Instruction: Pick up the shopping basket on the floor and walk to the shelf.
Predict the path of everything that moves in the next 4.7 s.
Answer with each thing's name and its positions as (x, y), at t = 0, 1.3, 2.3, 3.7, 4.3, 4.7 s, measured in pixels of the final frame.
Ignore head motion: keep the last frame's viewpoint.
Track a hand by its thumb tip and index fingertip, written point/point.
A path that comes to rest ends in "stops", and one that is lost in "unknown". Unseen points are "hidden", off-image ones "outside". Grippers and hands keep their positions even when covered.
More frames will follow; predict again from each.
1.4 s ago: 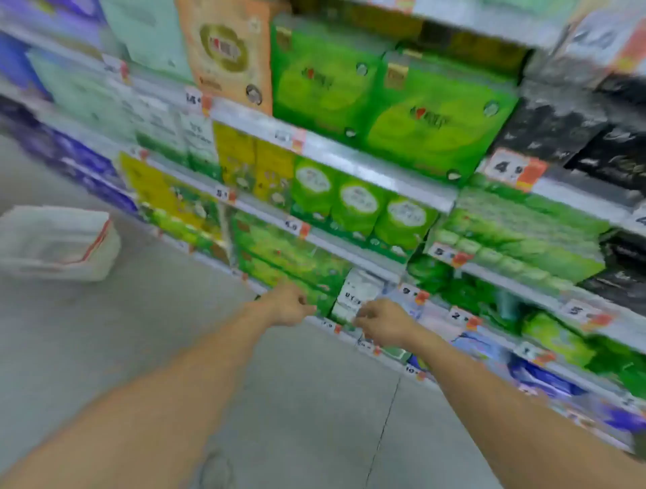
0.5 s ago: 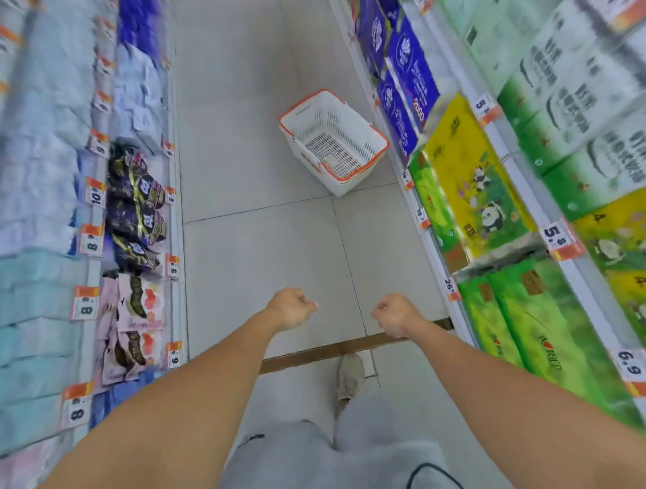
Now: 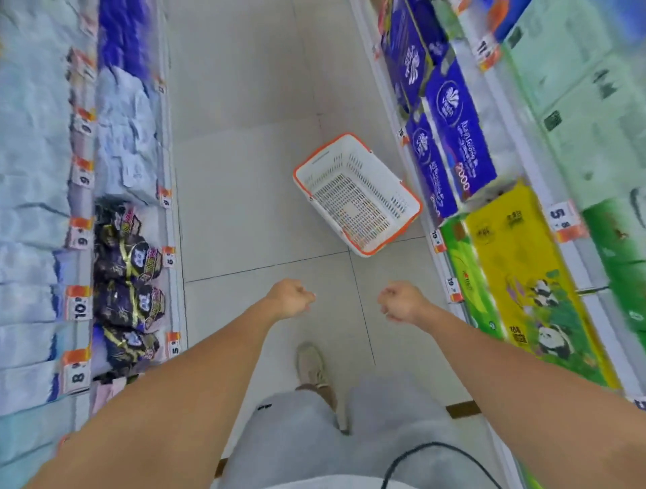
white shopping basket with orange handles: (356, 196) (353, 200) (422, 397) outside outside outside
white shopping basket with orange handles: (356, 200) (349, 207) (415, 390) outside outside outside
left hand: (313, 300)/(306, 307) (334, 148)/(329, 150) (533, 327)/(535, 322) outside outside outside
right hand: (382, 303)/(383, 309) (395, 237)/(390, 243) (324, 485)/(321, 481) outside outside outside

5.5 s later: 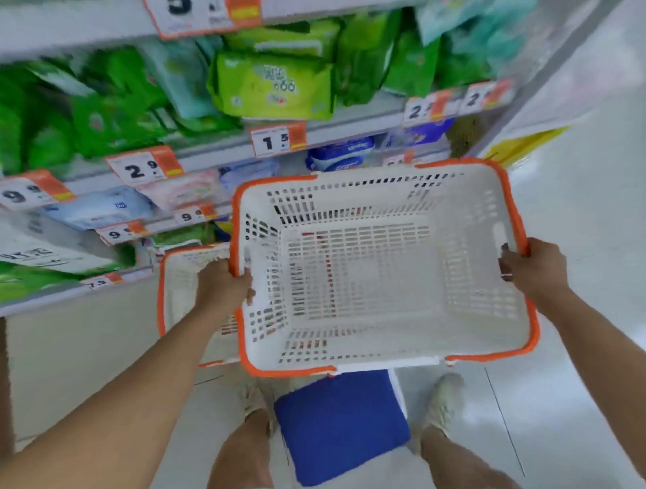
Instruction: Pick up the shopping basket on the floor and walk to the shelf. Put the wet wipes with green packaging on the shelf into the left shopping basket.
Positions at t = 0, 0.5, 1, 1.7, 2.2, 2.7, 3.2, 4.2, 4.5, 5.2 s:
white shopping basket with orange handles: (382, 268) (403, 248) (399, 250) (387, 225) stops
large green wet wipes pack: (275, 87) (275, 87) (275, 87) (279, 94) (301, 165) (278, 279) hidden hidden (258, 343) (258, 343)
large green wet wipes pack: (283, 40) (283, 40) (283, 40) (283, 40) (283, 40) (283, 40) (283, 40) (258, 190) (270, 273) (291, 303)
left hand: (241, 273)/(244, 281) (349, 266)/(349, 263) (354, 208)/(339, 203) (237, 108)/(198, 47) (246, 139)/(229, 105) (250, 264)/(256, 268) (226, 159)/(228, 158) (233, 157)/(199, 143) (242, 252)/(222, 226) (213, 277)/(221, 280)
right hand: (502, 255)/(501, 264) (493, 229)/(492, 233) (451, 199)/(456, 191) (298, 132)/(316, 50) (323, 155)/(321, 118) (284, 250)/(283, 253) (293, 155)/(295, 135) (285, 191)/(289, 167) (298, 213)/(272, 215) (268, 292)/(263, 259)

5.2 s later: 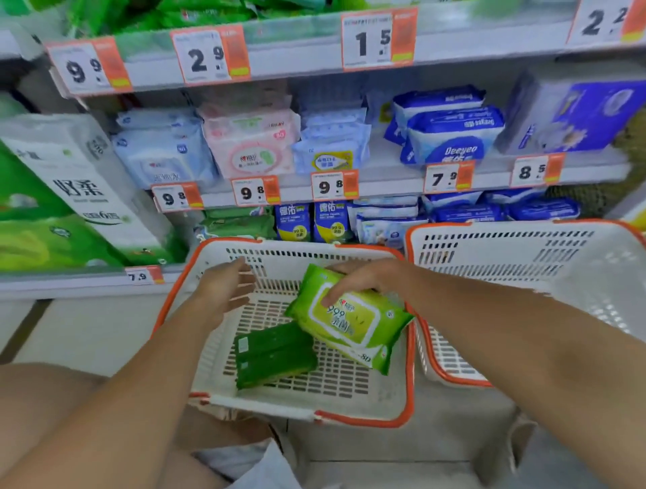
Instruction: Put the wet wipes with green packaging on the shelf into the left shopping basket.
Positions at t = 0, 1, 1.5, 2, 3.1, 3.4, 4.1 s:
large green wet wipes pack: (349, 317) hidden hidden (339, 327) stops
large green wet wipes pack: hidden hidden outside outside (238, 351) stops
left hand: (248, 256)/(257, 269) outside outside outside (241, 226)/(242, 223) outside outside

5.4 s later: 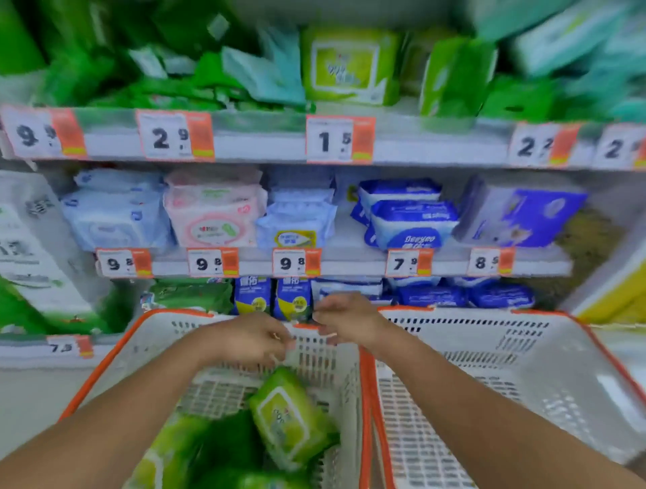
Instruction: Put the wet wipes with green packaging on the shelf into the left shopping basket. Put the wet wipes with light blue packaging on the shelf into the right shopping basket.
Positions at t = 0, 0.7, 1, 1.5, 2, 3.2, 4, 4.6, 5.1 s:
large green wet wipes pack: (457, 78) (435, 82) (438, 24) (323, 126) (233, 357) hidden (215, 387) stops
light blue wet wipes pack: (510, 15) (510, 15) (510, 15) (510, 15) hidden (452, 71) (417, 276) (473, 405) (473, 405)
small green wet wipes packet: (519, 99) (519, 99) (519, 99) (519, 99) (519, 99) (519, 99) (519, 99) (519, 99) (495, 92)
left hand: (293, 344)/(293, 349) (395, 108)/(395, 107) outside (250, 99)/(271, 94) (220, 351)/(213, 349) (400, 142)/(384, 129) (440, 257)/(433, 226) (521, 151)/(518, 131) (464, 124)/(443, 128)
right hand: (314, 319)/(314, 313) (411, 67)/(455, 49) outside/(471, 2) (383, 89)/(348, 98) (245, 344)/(242, 349) (447, 33)/(514, 35) (482, 278)/(447, 258) (457, 283)/(446, 275) (462, 116)/(521, 93)

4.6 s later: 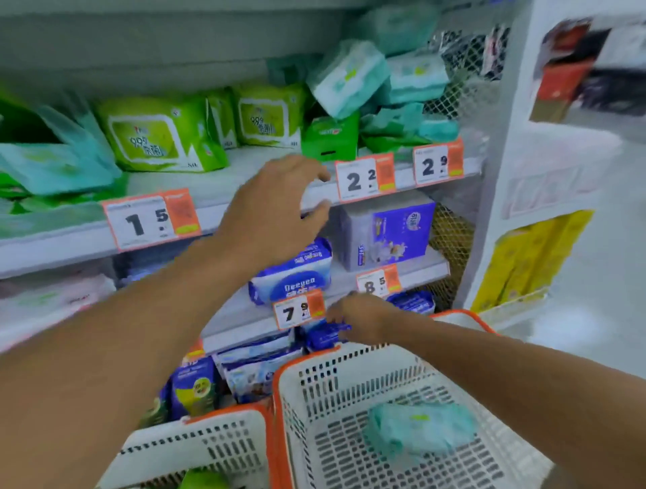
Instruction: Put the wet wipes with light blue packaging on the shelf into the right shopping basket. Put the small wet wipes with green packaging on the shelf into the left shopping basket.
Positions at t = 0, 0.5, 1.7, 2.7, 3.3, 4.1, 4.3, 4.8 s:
small green wet wipes packet: (330, 138) (314, 134) (254, 152) (101, 416) (135, 399) outside outside outside
small green wet wipes packet: hidden hidden (284, 128) outside outside outside outside outside
small green wet wipes packet: hidden (397, 142) (352, 129) (220, 370) (237, 331) (229, 382) (237, 393) (144, 393)
left hand: (324, 194)/(323, 173) (287, 171)/(279, 174) (256, 140)/(276, 152) (4, 418)/(114, 409) (89, 477)/(106, 438) outside/(30, 467) outside/(46, 478) (56, 435)/(67, 413)
right hand: (342, 321)/(332, 314) (291, 160)/(341, 130) (350, 131)/(365, 130) (118, 414)/(133, 400) (162, 376)/(145, 353) (170, 469)/(147, 448) (125, 454)/(150, 451) outside/(84, 441)

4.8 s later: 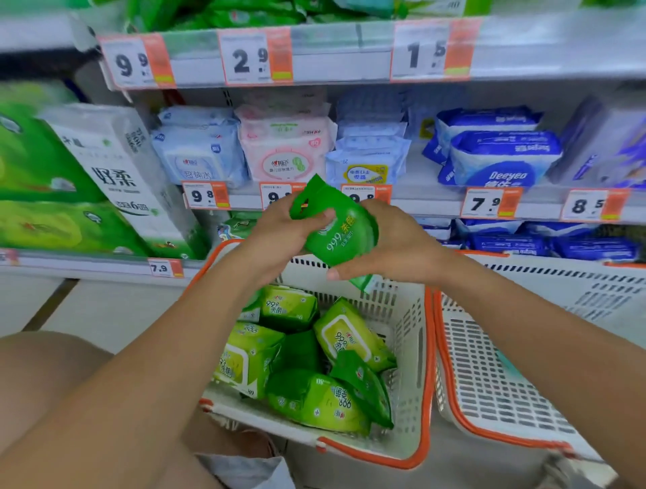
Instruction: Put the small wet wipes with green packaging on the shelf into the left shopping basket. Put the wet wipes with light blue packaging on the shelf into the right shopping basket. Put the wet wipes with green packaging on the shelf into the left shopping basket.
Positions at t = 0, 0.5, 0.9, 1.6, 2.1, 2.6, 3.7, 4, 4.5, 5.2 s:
light blue wet wipes pack: outside outside outside outside (645, 199) hidden (532, 358) (532, 358) hidden hidden
small green wet wipes packet: (336, 227) (339, 330) (339, 330) (339, 330) (339, 330) (339, 330) (339, 330) (339, 330) hidden hidden
large green wet wipes pack: outside outside outside outside outside outside (433, 82) (342, 215) hidden hidden
left hand: (335, 214)/(332, 205) (449, 103)/(440, 83) (565, 32)/(550, 33) outside (614, 201)/(602, 187) (490, 7)/(438, 44) (403, 44)/(411, 59) (320, 190)/(326, 187) (475, 3)/(454, 7) outside/(458, 27)
right hand: (327, 271)/(344, 228) (464, 122)/(468, 112) outside outside outside outside (486, 51)/(455, 63) (382, 202)/(365, 195) outside outside

